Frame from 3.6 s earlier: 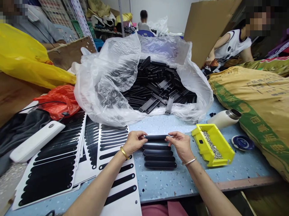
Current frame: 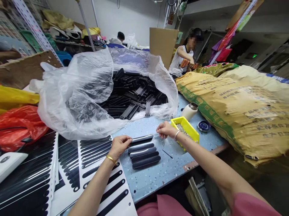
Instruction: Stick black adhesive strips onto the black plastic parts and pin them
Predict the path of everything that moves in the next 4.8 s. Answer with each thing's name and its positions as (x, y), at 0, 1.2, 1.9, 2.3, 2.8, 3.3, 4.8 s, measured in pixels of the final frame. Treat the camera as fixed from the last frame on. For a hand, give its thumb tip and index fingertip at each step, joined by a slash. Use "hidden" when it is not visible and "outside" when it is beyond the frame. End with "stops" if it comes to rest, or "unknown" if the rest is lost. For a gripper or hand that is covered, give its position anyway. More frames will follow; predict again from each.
row of black plastic parts: (144, 153) (144, 153) (145, 156) (145, 156) (143, 143) (139, 131) (138, 130)
black adhesive strip: (142, 139) (143, 145) (144, 145) (143, 144) hidden hidden hidden
left hand: (133, 139)/(133, 140) (133, 161)/(124, 144) (138, 173)/(134, 143) (136, 171)/(133, 144) (135, 146)/(130, 135) (130, 120)/(129, 131) (126, 128)/(127, 128)
right hand: (155, 132)/(158, 133) (160, 147)/(159, 141) (161, 169)/(153, 141) (159, 163)/(151, 140) (152, 137)/(151, 136) (147, 120)/(146, 128) (147, 138)/(150, 135)

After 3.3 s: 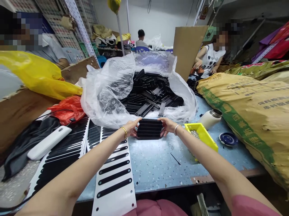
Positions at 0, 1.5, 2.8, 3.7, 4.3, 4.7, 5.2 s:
row of black plastic parts: (149, 129) (149, 128) (151, 152) stops
black adhesive strip: (115, 187) (115, 187) (115, 187) (115, 187) (120, 190) (116, 187) (166, 169)
left hand: (142, 117)/(140, 127) (138, 123)/(139, 124) (140, 140)/(141, 133) (79, 206)/(79, 211) (99, 201)/(102, 203) (95, 199)/(97, 201) (95, 189)/(92, 185)
right hand: (158, 120)/(157, 127) (156, 137)/(159, 135) (167, 140)/(164, 137) (142, 191)/(137, 192) (107, 199)/(111, 197) (113, 185)/(113, 190) (186, 170)/(182, 165)

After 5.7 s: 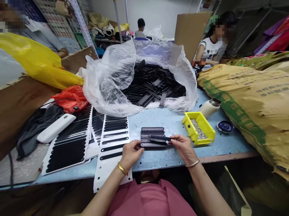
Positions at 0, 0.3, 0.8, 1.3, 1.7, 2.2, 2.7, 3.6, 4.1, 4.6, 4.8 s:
black adhesive strip: (161, 138) (155, 144) (150, 145) stops
right hand: (171, 141)/(172, 138) (168, 144)/(169, 141) (161, 145)/(162, 143) (161, 145)/(162, 143) (160, 145)/(162, 143) (161, 144)/(162, 143) (162, 145)/(162, 143) (162, 144)/(162, 144) stops

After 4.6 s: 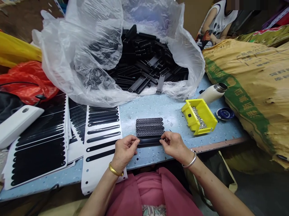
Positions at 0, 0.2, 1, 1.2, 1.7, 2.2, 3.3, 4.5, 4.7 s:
black adhesive strip: (149, 141) (149, 141) (149, 141) (149, 141) (149, 141) (151, 141) (149, 149) stops
black adhesive strip: (102, 154) (102, 154) (102, 154) (102, 154) (102, 154) (102, 154) (102, 154) (117, 155) (115, 155)
white backing sheet with strips: (103, 144) (103, 144) (103, 144) (103, 144) (103, 144) (103, 144) (107, 146) (111, 148) (110, 146)
left hand: (140, 140)/(139, 142) (140, 140)/(139, 142) (140, 140)/(139, 142) (140, 140)/(139, 142) (140, 140)/(139, 142) (139, 140)/(139, 140) (79, 189)/(78, 193) (94, 169)/(95, 170) (95, 167)/(97, 168)
right hand: (162, 140)/(161, 140) (162, 140)/(161, 140) (161, 140)/(162, 140) (162, 140)/(162, 139) (161, 139)/(167, 138) (165, 137)/(166, 140) (142, 161)/(141, 160) (98, 170)/(101, 162) (99, 165)/(101, 162)

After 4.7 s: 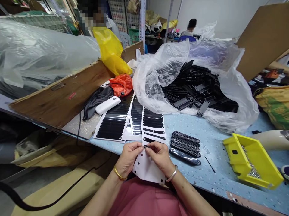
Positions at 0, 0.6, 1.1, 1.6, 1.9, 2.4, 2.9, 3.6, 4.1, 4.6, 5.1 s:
black adhesive strip: (154, 148) (161, 147) (217, 158) (215, 154) (205, 151) (186, 147) (185, 147) stops
white backing sheet with strips: (153, 140) (150, 141) (144, 137) stops
left hand: (146, 148)/(145, 149) (139, 144)/(138, 145) (135, 139)/(134, 134) (173, 150)/(175, 146) (174, 150)/(174, 146) (175, 144)/(175, 141) (174, 143)/(175, 142) (174, 139)/(174, 143) stops
right hand: (146, 148)/(146, 147) (166, 148)/(166, 149) (241, 175)/(234, 166) (231, 165)/(231, 159) (220, 157)/(220, 155) (201, 150)/(200, 148) (197, 148)/(196, 147) (198, 147)/(196, 147) (198, 147)/(196, 147) (198, 147)/(196, 148) (197, 150)/(194, 150)

